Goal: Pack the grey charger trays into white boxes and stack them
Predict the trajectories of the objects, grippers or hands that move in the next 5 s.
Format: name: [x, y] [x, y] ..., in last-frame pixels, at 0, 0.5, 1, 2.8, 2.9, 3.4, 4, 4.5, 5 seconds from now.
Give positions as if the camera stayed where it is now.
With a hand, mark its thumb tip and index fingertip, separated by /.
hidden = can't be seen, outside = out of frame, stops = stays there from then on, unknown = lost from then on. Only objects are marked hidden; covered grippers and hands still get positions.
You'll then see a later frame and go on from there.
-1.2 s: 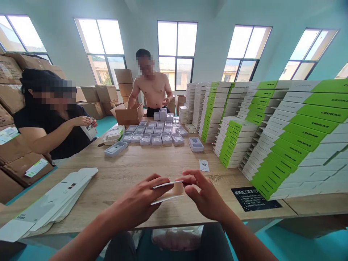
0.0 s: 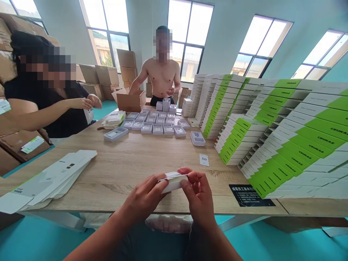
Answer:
white and green retail box: [173, 182] [172, 184] [173, 172] hidden [161, 151] [158, 149] [154, 147] [150, 146] [149, 146]
white paper leaflet: [204, 159] [204, 159] [204, 159] [192, 147] [175, 156] hidden hidden hidden hidden
grey charger tray: [180, 131] [180, 131] [180, 131] [180, 131] [180, 131] [180, 131] [177, 139] [147, 180] [159, 188]
left hand: [165, 189]/[169, 184] [167, 193]/[168, 186] [163, 179]/[162, 170] unknown
right hand: [184, 181]/[188, 177] [181, 180]/[180, 184] [183, 179]/[181, 168] [198, 152]/[195, 152] [187, 159]/[182, 155] [180, 140]/[178, 138] [172, 148]/[174, 144] [162, 179]/[156, 166] [169, 204]/[162, 190]

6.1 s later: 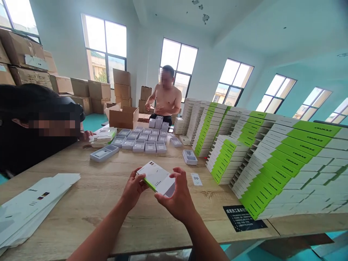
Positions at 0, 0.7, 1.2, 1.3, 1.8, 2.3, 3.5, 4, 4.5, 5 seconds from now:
white and green retail box: [156, 178] [168, 225] [169, 231] [168, 231] [168, 231] [168, 231] [229, 139] [237, 138] stops
grey charger tray: [170, 190] [170, 212] [170, 222] hidden hidden hidden hidden hidden hidden hidden
white and green retail box: hidden hidden hidden hidden hidden hidden hidden [25, 211] [27, 202] [141, 210]
left hand: [146, 174]/[144, 168] [154, 230]/[150, 207] [151, 232]/[160, 227] [150, 234]/[158, 231] [160, 227]/[165, 219] [154, 237]/[165, 227] unknown
right hand: [163, 193]/[171, 178] [177, 227]/[185, 204] [184, 231]/[182, 228] [184, 233]/[180, 232] [177, 225]/[176, 223] [179, 237]/[174, 231] [232, 139]/[234, 137] [166, 200]/[165, 197] [167, 199]/[166, 200] [157, 192]/[145, 196]

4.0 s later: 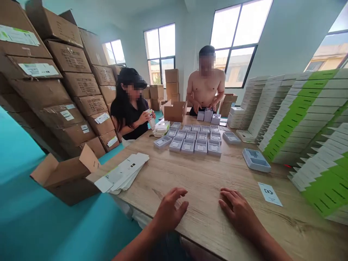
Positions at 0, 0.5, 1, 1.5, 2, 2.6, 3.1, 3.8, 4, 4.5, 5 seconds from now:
white and green retail box: [126, 171] [127, 166] [199, 205] [209, 192] [229, 199] [228, 221] [259, 224] [283, 245] [282, 248] [259, 234] [273, 257]
left hand: [181, 198]/[183, 190] [132, 166]/[123, 157] [184, 227]/[189, 181] unknown
right hand: [221, 201]/[218, 196] [222, 200]/[220, 200] [214, 191]/[200, 190] [234, 202]/[218, 190] [231, 196]/[225, 201] [233, 206]/[222, 206] [276, 208]/[235, 197] [294, 228]/[243, 205] [281, 234]/[237, 209] [240, 214]/[243, 233] [246, 232]/[252, 245]

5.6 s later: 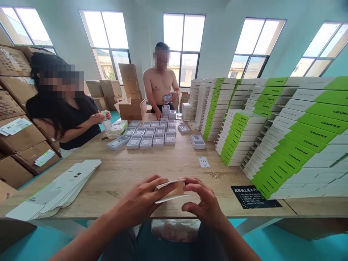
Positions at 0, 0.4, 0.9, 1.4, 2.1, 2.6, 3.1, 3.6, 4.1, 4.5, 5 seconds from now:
white and green retail box: [171, 191] [170, 192] [170, 189] [168, 189] [167, 179] [168, 183] [163, 160] [161, 157] [165, 159] [165, 157] [156, 152]
white paper leaflet: [204, 162] [204, 162] [204, 162] [204, 162] [204, 162] [204, 162] [202, 160] [184, 212] [173, 159] hidden hidden
left hand: [163, 197]/[180, 185] [162, 195]/[179, 186] [163, 197]/[169, 195] [162, 198]/[165, 192] [156, 187]/[157, 175] [159, 181]/[156, 170] [166, 164]/[165, 158] [163, 160]/[161, 155] [161, 163]/[161, 156] [159, 163]/[159, 154] [155, 156]/[152, 149]
right hand: [184, 204]/[184, 189] [179, 196]/[174, 193] [177, 187]/[178, 188] [178, 187]/[175, 187] [178, 185]/[174, 175] [180, 183]/[183, 165] [194, 162]/[194, 161] [188, 218]/[181, 212] [176, 157]/[169, 154] [175, 147]/[173, 143] [168, 154]/[173, 151]

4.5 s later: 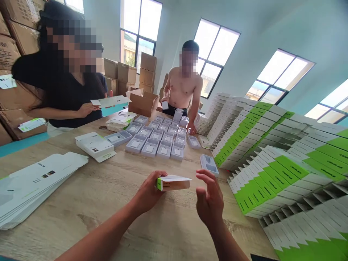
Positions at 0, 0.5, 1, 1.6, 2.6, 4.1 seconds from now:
white and green retail box: [174, 183] [164, 173] [158, 167] [171, 182] [184, 211] outside
grey charger tray: [177, 152] [177, 152] [187, 177] [196, 233] [202, 254] hidden
left hand: [163, 187]/[166, 176] [161, 177]/[160, 166] [157, 172]/[155, 163] [165, 186]/[169, 176] [167, 203]/[179, 199] outside
right hand: [195, 179]/[191, 170] [173, 172]/[179, 168] [171, 188]/[170, 172] [200, 257]/[195, 221] outside/[212, 233] outside

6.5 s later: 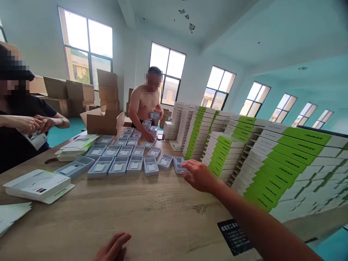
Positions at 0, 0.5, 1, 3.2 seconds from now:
grey charger tray: [165, 161] [165, 159] [159, 168] [167, 173]
white and green retail box: [11, 216] [11, 216] [11, 216] outside
right hand: [183, 173]/[182, 167] [162, 169]/[163, 165] [163, 174]/[164, 175] outside

